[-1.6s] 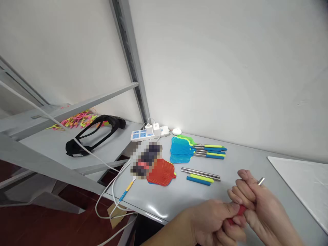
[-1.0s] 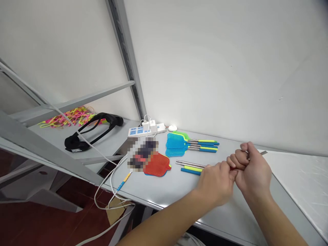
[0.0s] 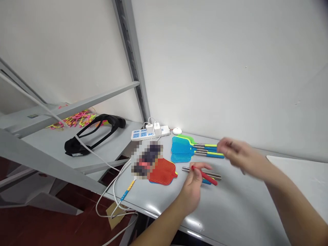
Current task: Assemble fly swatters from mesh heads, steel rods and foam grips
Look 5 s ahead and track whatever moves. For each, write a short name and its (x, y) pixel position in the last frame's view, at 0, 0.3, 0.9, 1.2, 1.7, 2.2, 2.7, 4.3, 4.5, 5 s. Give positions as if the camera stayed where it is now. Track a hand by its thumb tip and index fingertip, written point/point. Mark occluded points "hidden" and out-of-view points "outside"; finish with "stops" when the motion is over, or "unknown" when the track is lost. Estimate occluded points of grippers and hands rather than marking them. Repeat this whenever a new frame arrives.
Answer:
red foam grip: (205, 176) (200, 188) (198, 182) (202, 182) stops
steel rod: (238, 159) (227, 195) (230, 193) (234, 186) (214, 169) (199, 167) (200, 169) (203, 169) stops
blue mesh swatter head: (181, 146) (181, 146) (181, 146) (181, 146) (181, 146) (181, 146) (181, 146) (158, 190) (170, 194) (163, 176)
steel rod: hidden hidden hidden hidden hidden hidden hidden hidden (207, 190) (194, 184)
blue foam grip: hidden hidden hidden hidden hidden hidden hidden hidden (222, 184) (209, 175)
left hand: (196, 167)/(209, 172) (197, 184)/(203, 186) (189, 183)/(193, 184) (194, 184)/(195, 181) (197, 190)/(198, 188) (196, 184)/(197, 184) (198, 182)/(198, 183) (151, 187)/(157, 185) (159, 184)/(165, 183) (150, 191)/(144, 173)
right hand: (222, 150)/(222, 154) (211, 195)/(208, 195) (209, 189)/(207, 184) (216, 183)/(214, 185) (203, 166)/(198, 168) (203, 167)/(197, 165) (205, 166)/(204, 170) unknown

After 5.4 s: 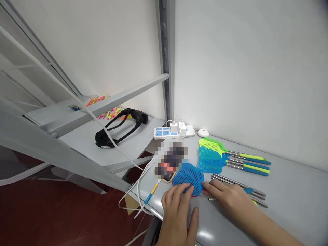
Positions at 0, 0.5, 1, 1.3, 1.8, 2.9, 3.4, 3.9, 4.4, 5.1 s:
steel rod: (225, 195) outside outside (317, 191) (242, 173) (238, 172) stops
blue foam grip: (248, 191) (283, 240) outside (262, 231) (233, 207) stops
blue mesh swatter head: (210, 161) (210, 161) (210, 161) (210, 161) (210, 161) (222, 187) (208, 204) (190, 177) stops
steel rod: hidden hidden hidden hidden hidden (303, 205) (282, 231) (220, 183) (272, 198) outside
blue foam grip: hidden hidden hidden hidden hidden outside (283, 191) (243, 175) (267, 206) outside
left hand: (190, 208)/(194, 189) outside outside (283, 241)/(282, 238) (233, 208)/(241, 211) (224, 190)/(218, 199) (197, 202)/(202, 215) (187, 206)/(191, 189) (228, 222)/(224, 192) outside
right hand: (211, 193)/(202, 186) outside/(321, 228) outside (299, 174)/(286, 174) (235, 174)/(223, 170) (263, 203)/(267, 214) (244, 226)/(232, 215) (211, 183)/(198, 174) (249, 184)/(239, 196) outside

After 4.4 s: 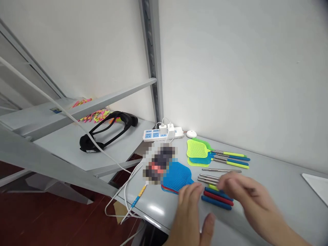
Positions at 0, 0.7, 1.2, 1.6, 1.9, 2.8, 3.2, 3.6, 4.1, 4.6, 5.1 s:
steel rod: (238, 188) (321, 235) outside outside outside (255, 176) (223, 168) (222, 171) (224, 171) (224, 171) hidden
blue foam grip: (240, 195) outside outside outside outside (225, 216) (226, 208) stops
lime mesh swatter head: (197, 149) (197, 149) (197, 149) (197, 149) (197, 149) (197, 149) (197, 149) (197, 149) (197, 149) (209, 137) (198, 195)
steel rod: hidden hidden hidden hidden hidden (220, 150) (220, 150) (220, 150) (221, 150) (230, 145) (251, 194)
lime foam grip: hidden hidden hidden hidden hidden (237, 152) (237, 152) (237, 152) (247, 161) (262, 175) (286, 197)
left hand: (209, 216)/(206, 188) outside outside (278, 231)/outside outside (220, 219)/(228, 219) (217, 206)/(223, 207) (220, 205)/(224, 205) (225, 211)/(228, 201) (203, 194)/(205, 182) (183, 190)/(195, 201)
right hand: (224, 178)/(217, 190) (295, 194)/(306, 216) outside/(327, 232) (308, 198)/(304, 221) outside unknown

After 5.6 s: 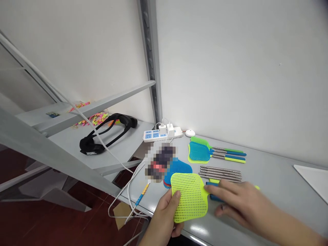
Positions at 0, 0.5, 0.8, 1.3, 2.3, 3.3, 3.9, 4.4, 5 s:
lime mesh swatter head: (189, 197) (180, 174) (177, 174) (178, 171) stops
steel rod: (231, 191) (207, 181) (206, 183) (288, 207) (297, 226) (265, 164) (303, 154) (241, 157) (218, 163)
lime foam grip: (257, 188) (223, 167) (225, 172) (260, 225) (272, 235) hidden (247, 224) (241, 219) (227, 206)
left hand: (180, 189)/(185, 193) (162, 183)/(158, 180) (171, 190)/(172, 189) (271, 229)/(266, 232) (292, 243)/outside (254, 174)/(253, 183) (252, 208)/(243, 232) (241, 224)/(246, 225) (216, 203)/(221, 202)
right hand: (220, 200)/(211, 186) (201, 181)/(191, 176) (199, 182)/(190, 176) (276, 185)/(276, 207) (320, 188)/(308, 213) (275, 136)/(269, 157) outside/(321, 139) (235, 152)/(232, 154) (213, 163)/(206, 165)

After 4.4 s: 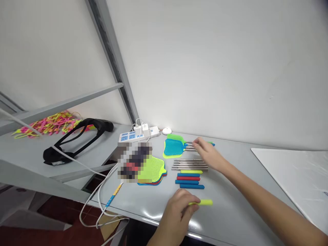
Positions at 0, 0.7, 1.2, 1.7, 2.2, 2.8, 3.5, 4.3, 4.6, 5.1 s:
steel rod: (201, 148) (188, 157) (189, 157) stops
lime foam grip: (201, 202) (196, 196) (195, 198) (192, 194) (196, 195) stops
lime mesh swatter head: (172, 155) (172, 155) (172, 155) (172, 155) (176, 147) (162, 171) (152, 169) stops
steel rod: hidden hidden (190, 148) (190, 148) (196, 148) (222, 160) (220, 154) (231, 189) (235, 203) (250, 204)
lime foam grip: (205, 152) (205, 152) hidden hidden hidden (252, 160) (207, 178) (220, 204) (210, 188) (224, 186)
left hand: (197, 205)/(202, 206) (184, 193)/(188, 191) (185, 195)/(187, 188) (187, 200)/(188, 197) (180, 156)/(179, 143) (145, 181)/(160, 170) (165, 187)/(169, 175) (221, 207)/(215, 225) (212, 203)/(201, 208) (225, 194)/(219, 189)
right hand: (195, 145)/(195, 147) (183, 157)/(177, 160) (198, 153)/(194, 153) (196, 155)/(194, 156) (191, 148)/(192, 152) (214, 161)/(211, 161) (226, 144)/(221, 157) (243, 168)/(237, 176) (237, 201)/(229, 189) (235, 196)/(240, 208)

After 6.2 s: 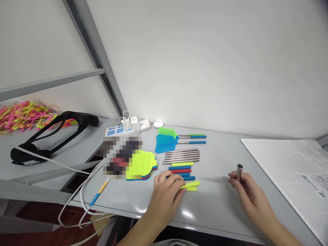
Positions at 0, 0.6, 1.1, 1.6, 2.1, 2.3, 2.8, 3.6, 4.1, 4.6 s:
steel rod: (239, 174) (229, 169) (222, 168) (200, 152) (186, 143) (184, 151) stops
lime foam grip: (189, 185) (189, 188) (186, 189) (184, 190) stops
blue mesh swatter head: (166, 143) (166, 143) (166, 143) (166, 143) (166, 143) (166, 143) (167, 140) (152, 155) (154, 168) (144, 179)
steel rod with blue grip: (191, 143) (191, 143) (191, 143) (191, 143) (191, 143) (191, 143) (192, 140) (199, 146) (209, 162) (215, 148)
left hand: (182, 188)/(186, 189) (192, 186)/(193, 179) (188, 183)/(191, 193) (175, 160)/(175, 149) (174, 143)/(173, 150) (172, 145)/(172, 151) (170, 144)/(170, 139) (133, 150)/(138, 152) (131, 159)/(136, 165) (117, 174)/(120, 175)
right hand: (233, 182)/(229, 177) (223, 164)/(215, 174) (211, 165)/(203, 180) unknown

